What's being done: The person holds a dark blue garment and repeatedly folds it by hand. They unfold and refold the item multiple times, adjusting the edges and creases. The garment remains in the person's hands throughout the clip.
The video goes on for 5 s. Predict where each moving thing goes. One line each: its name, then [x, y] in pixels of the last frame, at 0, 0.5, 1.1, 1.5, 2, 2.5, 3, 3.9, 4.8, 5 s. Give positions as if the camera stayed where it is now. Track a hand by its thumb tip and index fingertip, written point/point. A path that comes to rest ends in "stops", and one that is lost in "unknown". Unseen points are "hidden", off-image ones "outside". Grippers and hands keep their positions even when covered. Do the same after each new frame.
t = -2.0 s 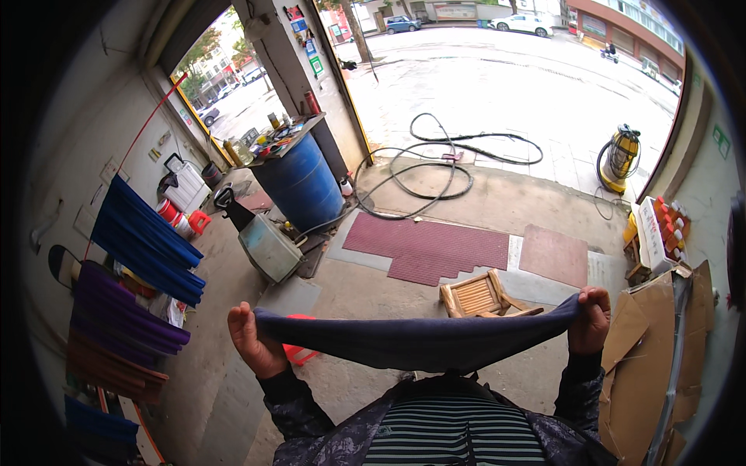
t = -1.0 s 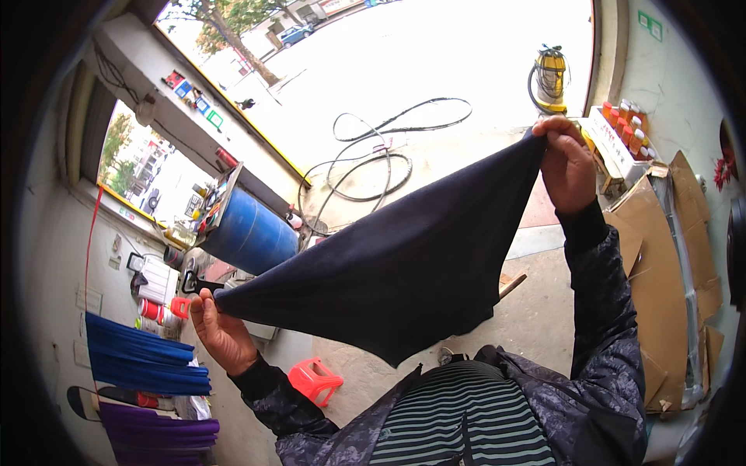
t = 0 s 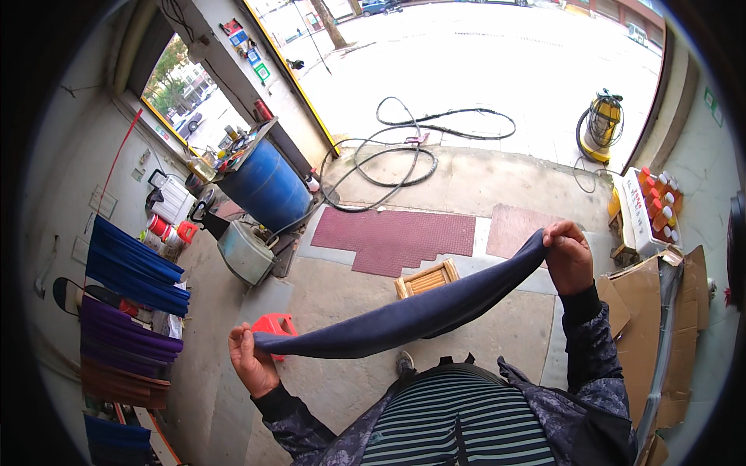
dark blue cloth garment: [414, 318] [395, 267] [377, 276] [404, 285] [397, 266] [410, 283] [418, 266] [412, 274] [400, 227] [398, 232]
left hand: [245, 333]/[240, 327] [262, 241]/[263, 236] [204, 283]/[200, 274] [249, 291]/[248, 284] [251, 257]/[250, 250] [320, 279]/[316, 270] [320, 263]/[321, 263] [300, 258]/[313, 257] [268, 213]/[276, 213] [266, 236]/[278, 234]
right hand: [559, 239]/[555, 234] [524, 175]/[517, 168] [600, 172]/[588, 155] [582, 201]/[573, 191] [555, 170]/[549, 158] [517, 239]/[517, 227] [514, 225]/[513, 218] [527, 225]/[520, 228] [534, 160]/[526, 160] [547, 184]/[534, 188]

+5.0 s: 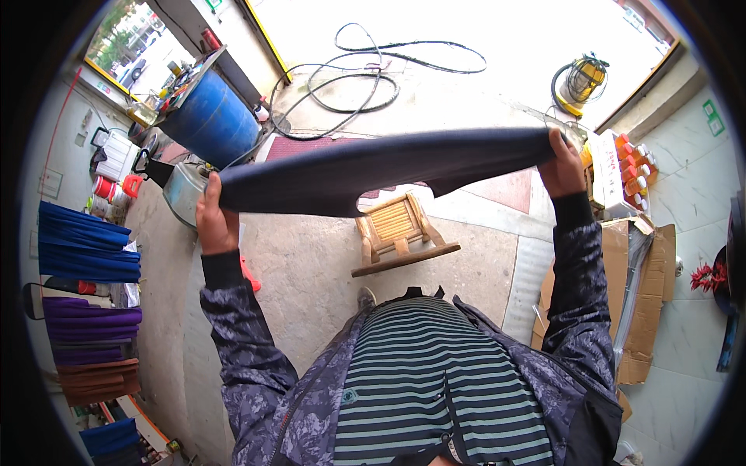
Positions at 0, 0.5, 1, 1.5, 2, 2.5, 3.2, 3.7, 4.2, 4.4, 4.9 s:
dark blue cloth garment: [385, 165] [404, 266] [407, 264] [395, 259] [385, 204] [398, 259] [399, 254] [395, 258] [384, 190] [380, 186] [396, 247]
left hand: [211, 180]/[226, 174] [297, 308]/[304, 309] [288, 301]/[298, 305] [280, 284]/[293, 291] [236, 229]/[251, 232] [303, 306]/[312, 311] [301, 294]/[302, 292] [293, 290]/[294, 291] [241, 186]/[247, 187] [230, 189]/[236, 189] [292, 299]/[293, 302]
right hand: [556, 132]/[541, 132] [526, 267]/[524, 274] [526, 251]/[525, 261] [499, 217]/[499, 232] [521, 156]/[512, 161] [499, 256]/[499, 261] [517, 238]/[514, 243] [519, 233]/[515, 237] [517, 125]/[509, 128] [528, 121]/[519, 124] [522, 231]/[519, 238]

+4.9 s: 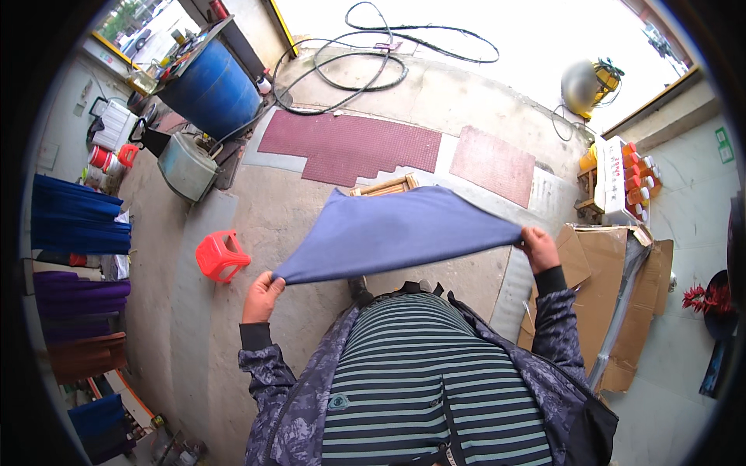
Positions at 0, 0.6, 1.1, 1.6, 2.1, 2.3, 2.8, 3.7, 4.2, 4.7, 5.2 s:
dark blue cloth garment: [394, 231] [398, 249] [393, 235] [394, 244] [392, 244] [391, 237] [386, 189] [367, 164] [354, 207] [361, 229] [405, 243]
left hand: [282, 278]/[283, 281] [294, 295]/[295, 297] [274, 264]/[279, 267] [286, 277]/[291, 281] [285, 270]/[291, 273] [278, 264]/[284, 265] [259, 183]/[265, 187] [211, 172]/[218, 173] [150, 201]/[156, 195] [145, 221]/[154, 218] [122, 234]/[133, 217]
right hand: [525, 226]/[521, 233] [516, 250]/[514, 258] [513, 205]/[508, 211] [504, 227]/[505, 238] [504, 220]/[504, 228] [515, 213]/[514, 217] [512, 142]/[513, 140] [545, 109]/[543, 105] [579, 146]/[582, 119] [592, 158]/[594, 157] [640, 215]/[646, 217]

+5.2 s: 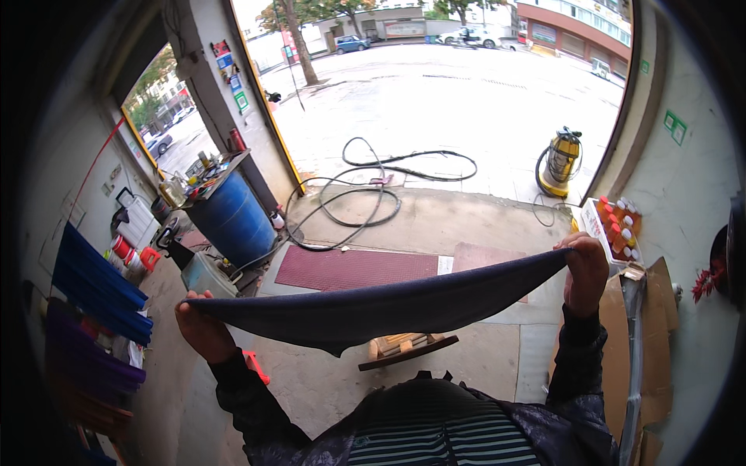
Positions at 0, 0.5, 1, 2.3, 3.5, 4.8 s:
dark blue cloth garment: [385, 312] [426, 334] [425, 326] [405, 325] [378, 292] [390, 296]
left hand: [183, 306]/[191, 299] [317, 252]/[323, 244] [401, 281]/[405, 279] [397, 289]/[401, 290] [353, 262]/[352, 253] [307, 282]/[307, 276]
right hand: [566, 251]/[572, 249] [528, 269]/[533, 263] [452, 299]/[454, 288] [405, 293]/[421, 279] [389, 324]/[392, 317] [457, 298]/[455, 289]

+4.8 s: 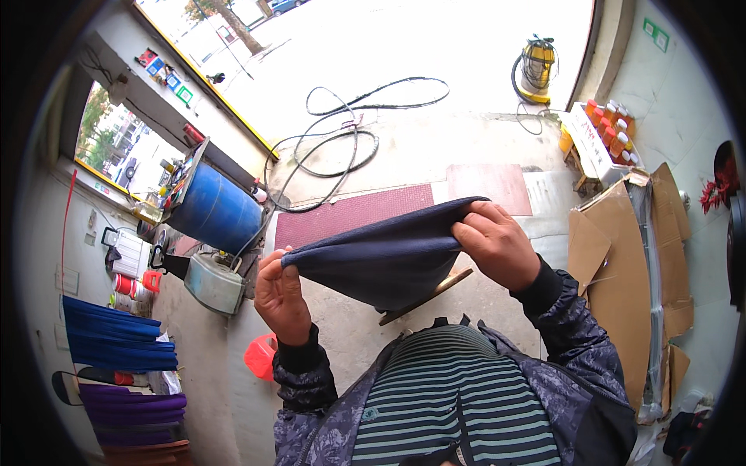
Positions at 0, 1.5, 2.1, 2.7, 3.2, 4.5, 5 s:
dark blue cloth garment: [387, 256] [357, 246] [353, 252] [337, 300] [333, 384] [215, 413] [246, 404]
left hand: [290, 267]/[288, 260] [284, 240]/[282, 232] [287, 226]/[288, 220] [280, 252]/[283, 249] [269, 333]/[262, 335] [223, 393]/[215, 387] [253, 385]/[244, 379]
right hand: [466, 239]/[461, 230] [448, 190]/[432, 171] [448, 219]/[437, 194] [447, 312]/[448, 315] [433, 423]/[455, 422] [230, 423]/[226, 419] [259, 401]/[260, 389]

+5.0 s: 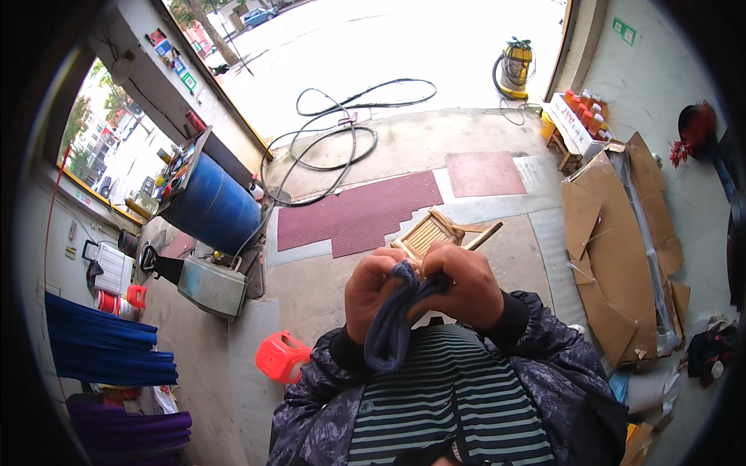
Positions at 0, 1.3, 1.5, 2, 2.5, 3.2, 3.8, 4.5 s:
dark blue cloth garment: [393, 317] [425, 282] [416, 279] [428, 248] [432, 249] [420, 253] [415, 250] [426, 253]
left hand: [407, 280]/[399, 271] [451, 242]/[448, 244] [435, 237]/[438, 239] [394, 290]/[386, 246] [399, 263]/[399, 237] [397, 259]/[386, 238] [391, 259]/[379, 238] [400, 264]/[388, 243]
right hand: [410, 307]/[425, 276] [450, 270]/[451, 233] [439, 262]/[457, 241] [444, 254]/[464, 235] [449, 265]/[470, 244] [455, 264]/[447, 239] [440, 268]/[431, 251] [458, 254]/[465, 241]

